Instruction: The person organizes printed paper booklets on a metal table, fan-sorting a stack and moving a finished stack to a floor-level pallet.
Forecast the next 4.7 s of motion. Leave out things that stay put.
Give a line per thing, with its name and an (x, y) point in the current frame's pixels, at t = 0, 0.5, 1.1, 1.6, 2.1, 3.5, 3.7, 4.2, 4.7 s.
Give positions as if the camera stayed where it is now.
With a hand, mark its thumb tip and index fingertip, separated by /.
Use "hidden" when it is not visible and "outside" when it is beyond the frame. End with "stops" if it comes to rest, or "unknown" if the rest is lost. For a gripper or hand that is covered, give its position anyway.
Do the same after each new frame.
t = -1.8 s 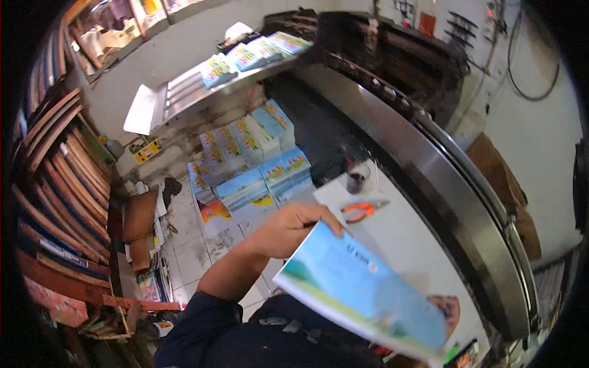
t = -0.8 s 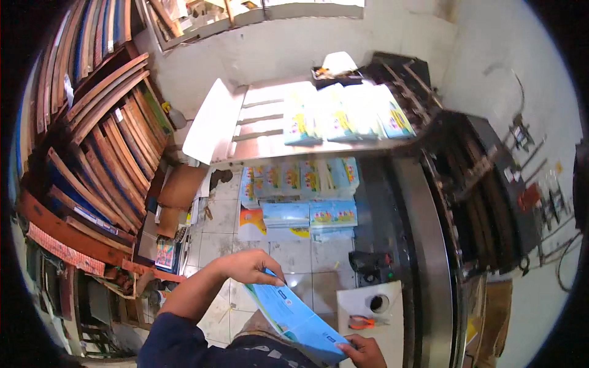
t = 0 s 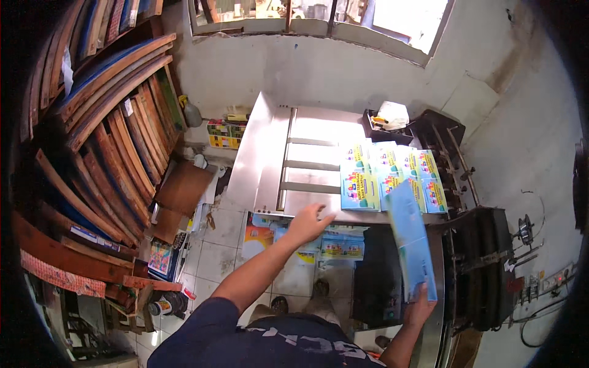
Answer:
stack of blue printed booklets: (411, 241) (420, 204) (314, 178) (322, 182) (330, 185) (333, 185) (337, 185) (337, 185) (328, 182)
colorful blue booklet: (359, 176) (359, 180) (303, 206) (309, 159) (313, 158) hidden hidden hidden hidden
colorful blue booklet: (389, 173) (389, 173) (389, 173) (359, 174) (365, 177) hidden hidden hidden hidden
colorful blue booklet: (410, 171) (410, 171) (410, 171) (410, 171) (410, 171) (365, 155) (380, 150) (384, 151) (387, 172)
left hand: (334, 216)/(321, 204) (352, 186)/(331, 170) (296, 173)/(305, 177) (314, 186)/(306, 171) (320, 188)/(322, 181) (333, 190)/(332, 180) (335, 188)/(333, 180) (334, 182)/(335, 180) (332, 185)/(333, 190)
right hand: (422, 284)/(426, 276) (439, 247)/(438, 242) (320, 221)/(315, 198) (341, 199)/(354, 182) (356, 198)/(364, 185) (375, 180)/(381, 177) (393, 176)/(394, 174) (398, 173)/(400, 169) (350, 198)/(364, 184)

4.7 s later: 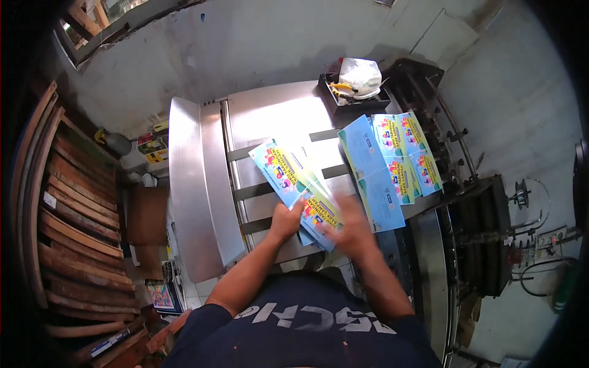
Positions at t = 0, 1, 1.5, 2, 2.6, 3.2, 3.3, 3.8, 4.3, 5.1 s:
stack of blue printed booklets: (296, 193) (317, 192) (316, 193) (313, 193) (302, 192) (306, 229) (301, 225) (306, 224) (305, 224) (308, 231)
left hand: (302, 198)/(305, 198) (314, 200)/(297, 179) (317, 199)/(284, 177) (314, 200)/(288, 180) (302, 195)/(269, 159) (291, 243)/(300, 219) (294, 236)/(298, 215) (281, 237)/(276, 226) (255, 244)/(243, 213) (260, 248)/(252, 237)
right hand: (331, 220)/(345, 195) (384, 188)/(387, 171) (395, 170)/(402, 164) (395, 168)/(413, 158) (325, 236)/(331, 203) (360, 223)/(362, 192) (351, 229)/(351, 196) (350, 223)/(353, 213) (359, 226)/(363, 199) (359, 227)/(358, 218)

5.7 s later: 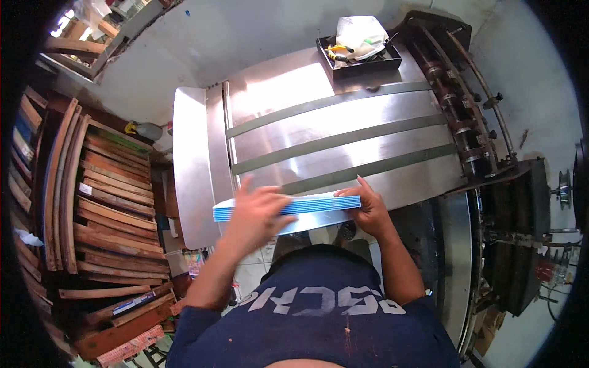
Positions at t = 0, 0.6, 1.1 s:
stack of blue printed booklets: (290, 205) (283, 194) (294, 206)
left hand: (293, 218)/(288, 202) (272, 203)/(271, 190) (241, 210)/(245, 201)
right hand: (341, 206)/(342, 200) (332, 197)/(334, 189) (326, 214)/(334, 207)

